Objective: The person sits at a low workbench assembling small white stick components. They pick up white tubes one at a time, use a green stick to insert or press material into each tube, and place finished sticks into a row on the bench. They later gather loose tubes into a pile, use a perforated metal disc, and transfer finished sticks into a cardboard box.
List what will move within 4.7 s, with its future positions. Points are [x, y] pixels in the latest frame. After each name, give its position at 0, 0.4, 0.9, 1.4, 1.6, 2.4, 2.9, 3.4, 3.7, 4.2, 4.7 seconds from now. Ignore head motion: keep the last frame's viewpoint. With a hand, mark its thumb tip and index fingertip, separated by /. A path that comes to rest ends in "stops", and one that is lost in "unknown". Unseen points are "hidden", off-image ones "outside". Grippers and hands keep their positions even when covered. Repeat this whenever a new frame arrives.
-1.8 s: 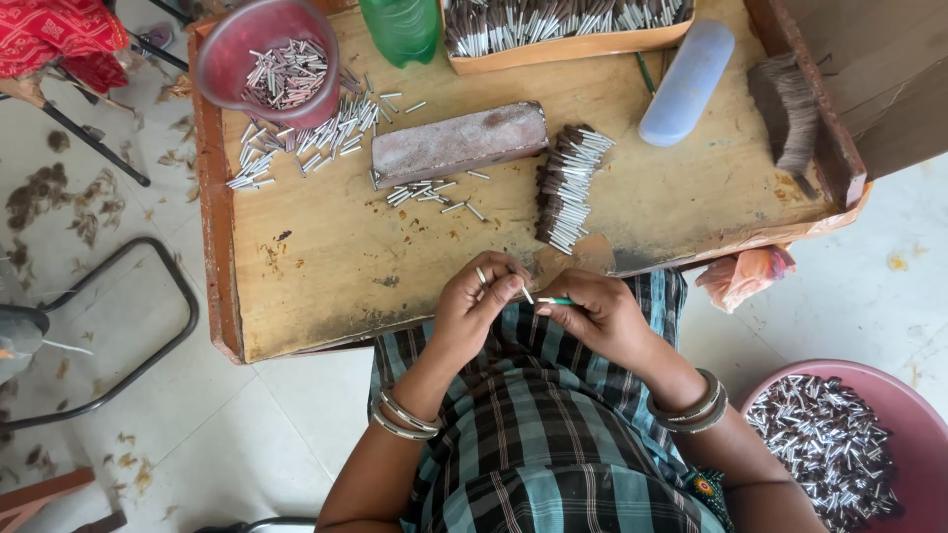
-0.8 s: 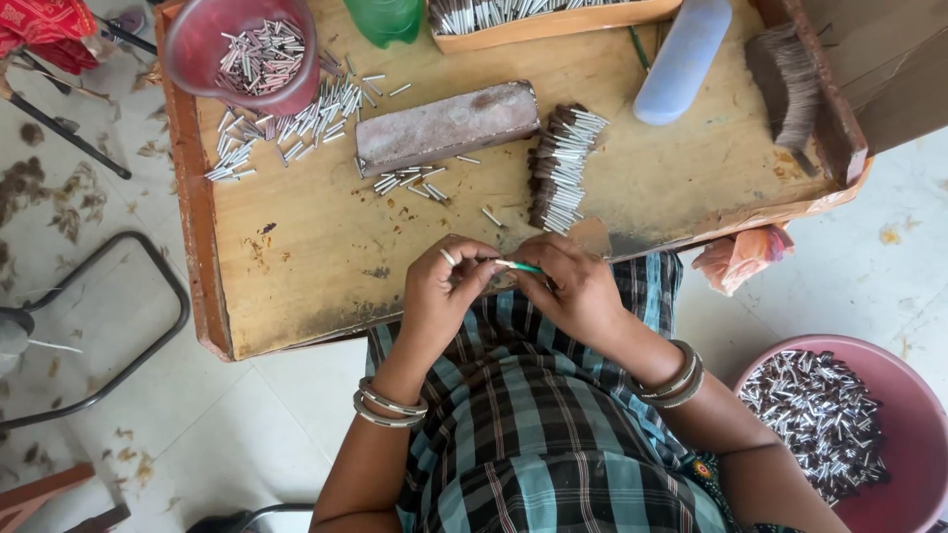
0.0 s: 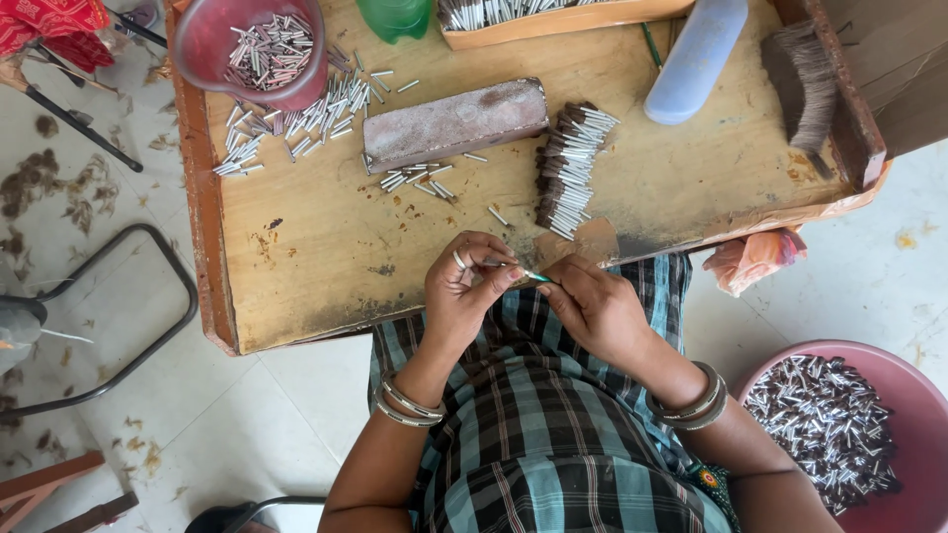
thin green stick tool: [541, 277] [569, 302] [570, 194] [540, 272] [542, 273] [568, 299] [571, 222] [546, 229] [508, 245] [541, 270] [531, 276]
small white tube with bristles: [498, 216] [498, 216] [482, 235] [509, 263] [483, 252] [528, 287] hidden hidden hidden hidden hidden
small white tube with bristles: hidden hidden hidden hidden hidden hidden hidden [434, 216] [472, 237] [478, 255] [495, 264]
left hand: [514, 267]/[505, 260] [512, 265]/[516, 262] [486, 241]/[477, 235] [506, 266]/[500, 255] [499, 260]/[491, 253] [532, 293]/[527, 288] [489, 238]/[485, 221] [434, 221]/[424, 216] [483, 241]/[476, 231] [491, 256]/[479, 250] [493, 262]/[490, 255]
right hand: [543, 289]/[547, 279] [551, 310]/[555, 303] [565, 201]/[576, 189] [528, 280]/[535, 260] [541, 285]/[547, 268] [544, 313]/[551, 306] [563, 230]/[572, 221] [539, 239]/[546, 218] [503, 251]/[498, 230] [535, 281]/[538, 259] [539, 287]/[544, 276]

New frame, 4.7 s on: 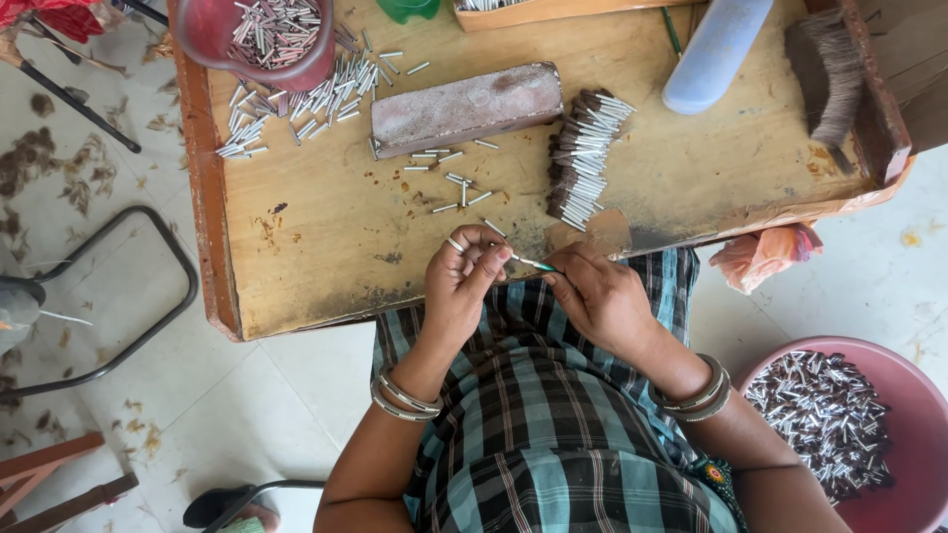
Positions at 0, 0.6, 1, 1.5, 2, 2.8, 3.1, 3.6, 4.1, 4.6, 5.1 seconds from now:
thin green stick tool: [542, 266] [579, 299] [573, 239] [557, 258] [561, 261] [546, 280] [566, 286] [580, 295] [591, 293] [579, 169] [547, 253]
small white tube with bristles: [505, 253] [549, 290] hidden hidden hidden hidden hidden hidden hidden hidden hidden
small white tube with bristles: [495, 228] [495, 228] [504, 234] [507, 251] [504, 261] [513, 268] [520, 271] [539, 284] [550, 290] hidden hidden
small white tube with bristles: [443, 209] [443, 209] [443, 209] [443, 209] [443, 209] [443, 209] [443, 209] [443, 209] [443, 209] [443, 213] [484, 252]
left hand: [504, 250]/[500, 243] [544, 287]/[541, 280] [520, 256]/[518, 236] [524, 260]/[514, 249] [511, 265]/[505, 252] [525, 275]/[518, 269] [526, 280]/[524, 271] [543, 293]/[544, 285] [536, 284]/[543, 283] [447, 214]/[433, 212] [496, 259]/[484, 250]
right hand: [549, 278]/[555, 266] [555, 306]/[562, 298] [566, 250]/[574, 240] [543, 264]/[537, 247] [548, 277]/[555, 256] [554, 293]/[557, 282] [560, 296]/[566, 286] [554, 310]/[555, 301] [562, 304]/[570, 303] [578, 178]/[589, 164] [544, 261]/[552, 239]

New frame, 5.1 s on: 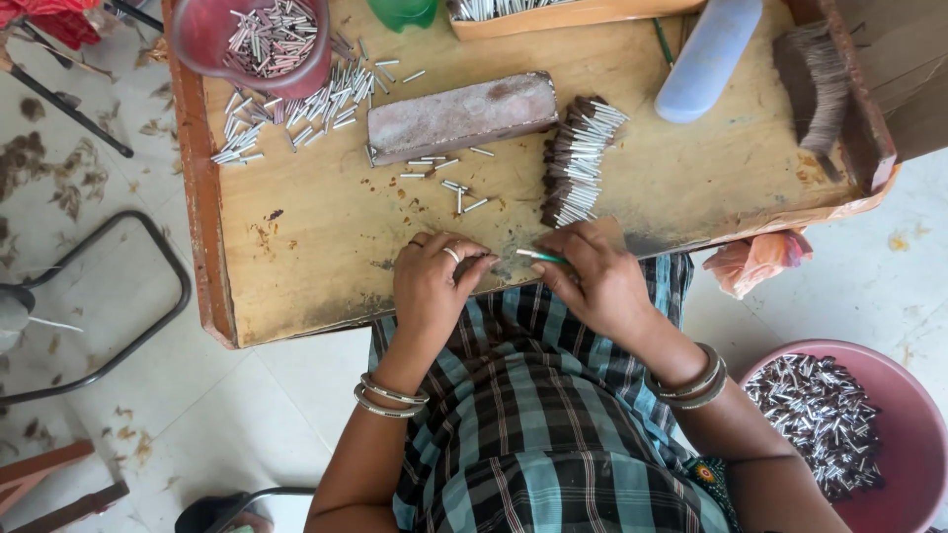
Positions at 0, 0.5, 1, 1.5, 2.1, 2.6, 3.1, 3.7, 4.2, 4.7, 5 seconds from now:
thin green stick tool: [545, 258] [532, 277] [560, 308] [584, 189] [535, 258] [547, 266] [586, 291] [587, 178] [546, 268] [537, 276] [539, 279]
small white tube with bristles: [483, 258] [497, 269] [536, 302] hidden hidden hidden hidden hidden hidden hidden hidden
small white tube with bristles: [476, 204] [476, 204] [476, 204] [479, 217] [500, 251] [506, 253] [558, 289] hidden hidden hidden hidden
small white tube with bristles: hidden hidden hidden hidden [425, 219] [425, 219] [425, 219] [419, 233] [489, 266] [496, 263] [505, 270]
left hand: [494, 264]/[482, 255] [498, 268]/[495, 262] [533, 300]/[529, 301] [483, 220]/[469, 207] [506, 255]/[502, 244] [512, 256]/[512, 247] [549, 287]/[552, 281] [425, 233]/[412, 228] [501, 265]/[486, 259] [506, 266]/[502, 260] [518, 273]/[514, 262]
right hand: [542, 266]/[550, 244] [538, 290]/[542, 275] [542, 318]/[545, 307] [580, 201]/[591, 191] [532, 269]/[539, 253] [551, 278]/[557, 263] [559, 305]/[562, 293] [578, 191]/[593, 175] [538, 282]/[544, 260] [543, 288]/[549, 276] [547, 292]/[553, 280]

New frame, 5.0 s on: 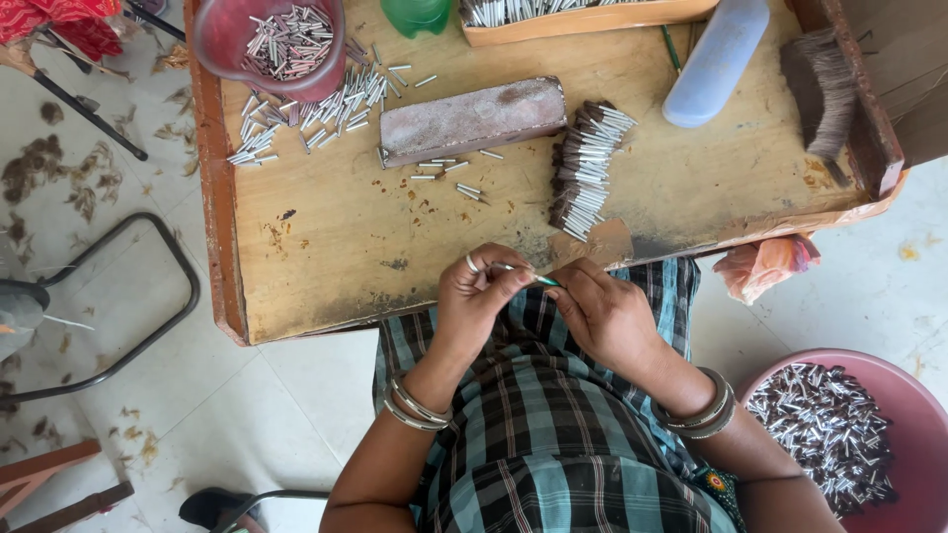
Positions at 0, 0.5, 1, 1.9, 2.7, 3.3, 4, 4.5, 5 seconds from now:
thin green stick tool: [545, 280] [580, 284] [586, 289] [592, 291] [592, 281] [596, 291] [580, 174] [545, 274] [551, 274]
small white tube with bristles: [512, 268] [551, 284] [554, 284] [567, 296] [564, 295] [566, 292] hidden hidden hidden
small white tube with bristles: [470, 188] [470, 188] [470, 188] [470, 188] [470, 188] [470, 188] [464, 212] [508, 267] [513, 260]
left hand: [524, 273]/[521, 263] [545, 290]/[547, 279] [552, 292]/[539, 249] [562, 311]/[562, 296] [564, 316]/[567, 292] [557, 293]/[556, 257] [461, 218]/[448, 216] [512, 266]/[512, 256] [514, 261]/[514, 255]
right hand: [553, 293]/[559, 281] [561, 306]/[564, 292] [560, 301]/[560, 306] [578, 303]/[562, 284] [575, 298]/[570, 283] [571, 307]/[571, 289] [578, 186]/[586, 175] [537, 286]/[535, 263] [558, 286]/[562, 273]

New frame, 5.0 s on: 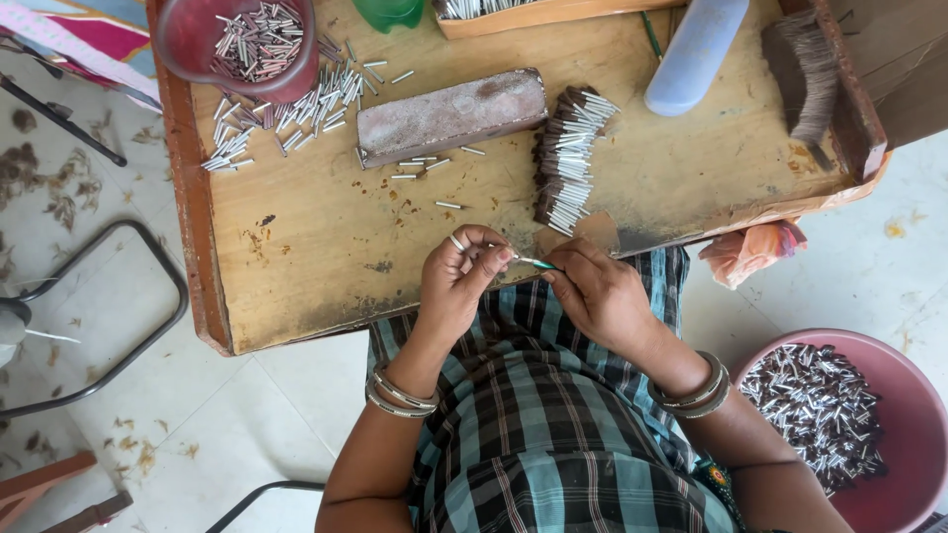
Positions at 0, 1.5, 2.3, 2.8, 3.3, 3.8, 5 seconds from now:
thin green stick tool: [539, 264] [541, 268] [541, 270] [561, 285] [569, 164] [531, 263] [555, 296]
small white tube with bristles: [447, 204] [503, 258] [511, 266] [511, 268] hidden hidden hidden
small white tube with bristles: [403, 176] [403, 176] [403, 176] [403, 176] [409, 187] [495, 258] [514, 272]
left hand: [503, 252]/[502, 245] [511, 256]/[504, 247] [521, 263]/[516, 257] [515, 260]/[517, 259] [415, 191]/[404, 188] [502, 259]/[496, 249] [517, 274]/[524, 271]
right hand: [547, 275]/[550, 262] [529, 271]/[523, 252] [547, 282]/[551, 269] [544, 299]/[546, 292] [569, 172]/[581, 157] [526, 279]/[528, 257] [537, 302]/[542, 295]

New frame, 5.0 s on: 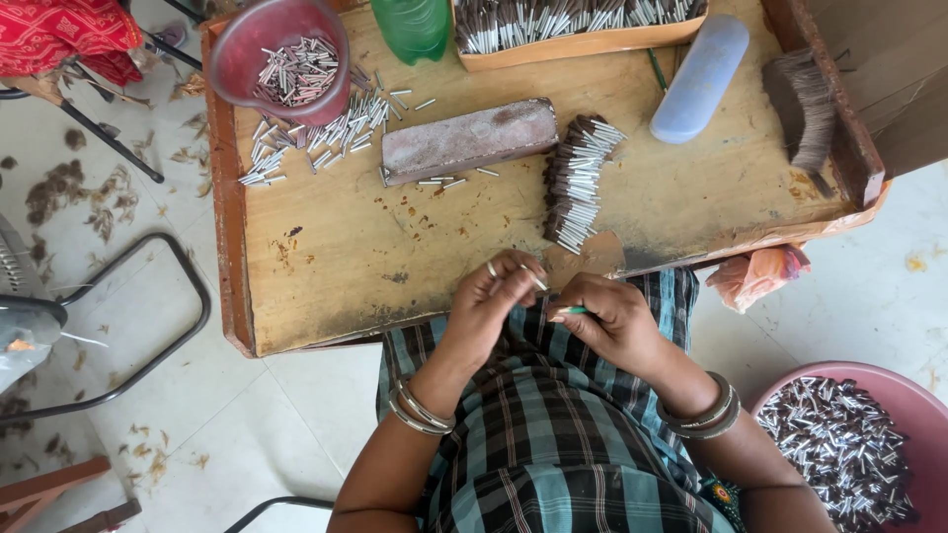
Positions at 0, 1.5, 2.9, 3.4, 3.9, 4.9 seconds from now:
thin green stick tool: [573, 309] [548, 279] [592, 164] [530, 258] [551, 289] [558, 296]
small white tube with bristles: hidden [447, 176] [446, 188] [501, 253] [505, 271] [535, 287]
left hand: [537, 288]/[543, 286] [507, 263]/[507, 259] [451, 198]/[441, 188] [513, 262]/[508, 252] [513, 278]/[509, 272] [527, 282]/[531, 276]
right hand: [556, 315]/[561, 309] [552, 292]/[557, 276] [587, 175]/[602, 166] [527, 267]/[523, 242] [556, 301]/[561, 285] [546, 311]/[551, 301]

